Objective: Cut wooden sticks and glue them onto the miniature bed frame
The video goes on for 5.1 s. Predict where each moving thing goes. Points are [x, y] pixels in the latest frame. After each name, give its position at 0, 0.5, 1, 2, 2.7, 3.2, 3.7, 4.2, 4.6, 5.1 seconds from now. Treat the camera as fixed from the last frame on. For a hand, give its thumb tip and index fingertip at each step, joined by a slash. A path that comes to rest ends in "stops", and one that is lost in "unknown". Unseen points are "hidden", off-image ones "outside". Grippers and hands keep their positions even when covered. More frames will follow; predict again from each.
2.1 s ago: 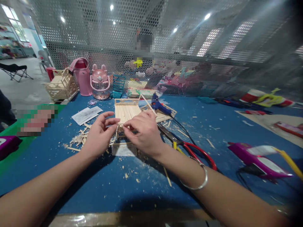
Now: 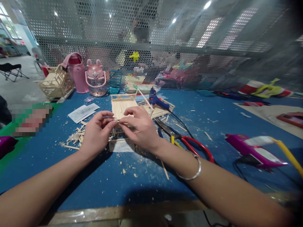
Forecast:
miniature wooden bed frame: [123, 110] [123, 110] [123, 111] [124, 110] [124, 110] [124, 110] [128, 114] [129, 112] [130, 109] [130, 109]
blue hot glue gun: [158, 102] [158, 102] [158, 102] [158, 102] [158, 102] [158, 102] [158, 102] [156, 100] [157, 100] [177, 84]
left hand: [117, 120]/[113, 115] [118, 120]/[112, 114] [119, 120]/[112, 113] [124, 120]/[116, 110] [121, 121]/[113, 105] [121, 125]/[113, 105] [120, 128]/[115, 116] [117, 127]/[119, 121] [119, 123]/[119, 119] [119, 123]/[117, 118]
right hand: [122, 122]/[120, 124] [121, 121]/[120, 124] [128, 122]/[121, 116] [125, 120]/[122, 117] [129, 122]/[121, 116] [129, 123]/[121, 117] [150, 106]/[142, 97] [161, 110]/[157, 103] [156, 103]/[159, 100] [171, 95]/[167, 90]

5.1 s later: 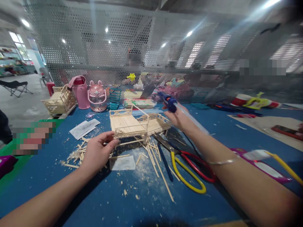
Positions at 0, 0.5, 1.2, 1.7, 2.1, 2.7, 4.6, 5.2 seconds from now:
blue hot glue gun: [169, 102] [152, 140] [150, 139] [154, 139] [159, 141] [147, 141] [153, 139] [156, 135]
right hand: [165, 112]/[162, 107] [145, 151]/[141, 140] [145, 150]/[141, 138] [146, 149]/[145, 139] [149, 149]/[148, 146] [142, 150]/[138, 145] [146, 148]/[145, 146] [155, 146]/[149, 150]

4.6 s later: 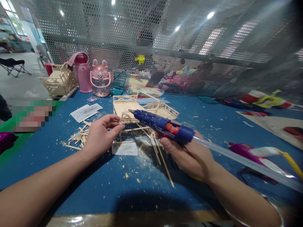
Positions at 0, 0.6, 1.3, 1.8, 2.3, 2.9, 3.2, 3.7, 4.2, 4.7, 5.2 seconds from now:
miniature wooden bed frame: [129, 110] [130, 111] [131, 112] [131, 112] [131, 113] [135, 116] [135, 115] [135, 115] [135, 115] [135, 115] [133, 115]
blue hot glue gun: [164, 126] [168, 122] [164, 123] [167, 121] [179, 104] [190, 89] [165, 103] [159, 105] [162, 107] stops
short wooden stick piece: hidden hidden hidden hidden hidden hidden hidden hidden [130, 98] [141, 141] [134, 127]
left hand: [124, 126]/[121, 121] [124, 127]/[120, 122] [125, 129]/[120, 123] [125, 128]/[121, 123] [125, 128]/[121, 123] [122, 136]/[122, 127] [120, 111]/[121, 112] [128, 112]/[129, 115] [132, 96]/[126, 109] [143, 138]/[134, 152] [125, 132]/[122, 123]
right hand: [157, 135]/[154, 133] [169, 133]/[158, 137] [165, 130]/[164, 145] [168, 130]/[161, 140] unknown

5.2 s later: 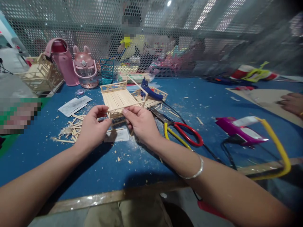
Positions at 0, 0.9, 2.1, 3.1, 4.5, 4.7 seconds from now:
miniature wooden bed frame: [121, 102] [121, 102] [117, 102] [117, 103] stops
short wooden stick piece: [122, 113] [118, 115] [109, 100] stops
left hand: [113, 119]/[110, 111] [117, 117]/[112, 117] [108, 107]/[102, 106] stops
right hand: [122, 109]/[122, 114] [119, 111]/[119, 112] [115, 98]/[115, 90] [115, 97]/[114, 90] [117, 96]/[113, 99] [121, 94]/[116, 89]

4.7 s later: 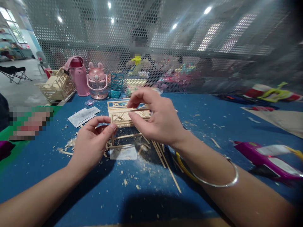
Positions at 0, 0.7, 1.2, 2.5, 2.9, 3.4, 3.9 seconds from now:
miniature wooden bed frame: [126, 121] [131, 120] [133, 120] [130, 120] [129, 117] [131, 119] [132, 120]
left hand: [117, 123]/[112, 122] [118, 124]/[113, 121] [121, 130]/[117, 128] [117, 125]/[113, 122] [119, 128]/[121, 124] [118, 126]/[119, 121] [125, 134]/[128, 128]
right hand: [133, 113]/[129, 108] [150, 105]/[160, 117] [135, 145]/[127, 137] [163, 116]/[164, 128] [149, 128]/[149, 126] [156, 136]/[148, 150] [149, 141]/[140, 135]

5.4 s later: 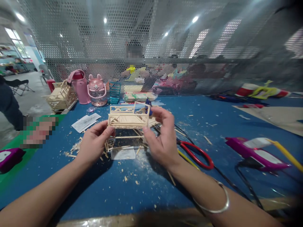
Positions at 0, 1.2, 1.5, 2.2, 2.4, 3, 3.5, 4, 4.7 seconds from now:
miniature wooden bed frame: [128, 122] [121, 116] stops
scissors with red and yellow handles: [187, 149] [187, 149] [187, 149] [192, 144] [187, 144] [186, 145] stops
blue-handled cutting pliers: hidden hidden [161, 146] [161, 146] [161, 146] [161, 139] [171, 112] [138, 129] [132, 157]
left hand: [116, 127]/[118, 124] [108, 130]/[104, 118] [113, 132]/[110, 133] [118, 143]/[119, 143] [112, 140]/[114, 138] [116, 147]/[118, 149] [124, 141]/[122, 122] [132, 149]/[138, 154] [118, 144]/[118, 150]
right hand: [145, 127]/[150, 110] [144, 122]/[142, 117] [174, 123]/[175, 128] [194, 148]/[192, 139] [191, 148]/[186, 141] [166, 138]/[167, 145] [177, 129]/[181, 131] [125, 155]/[117, 146] [137, 167]/[136, 166]

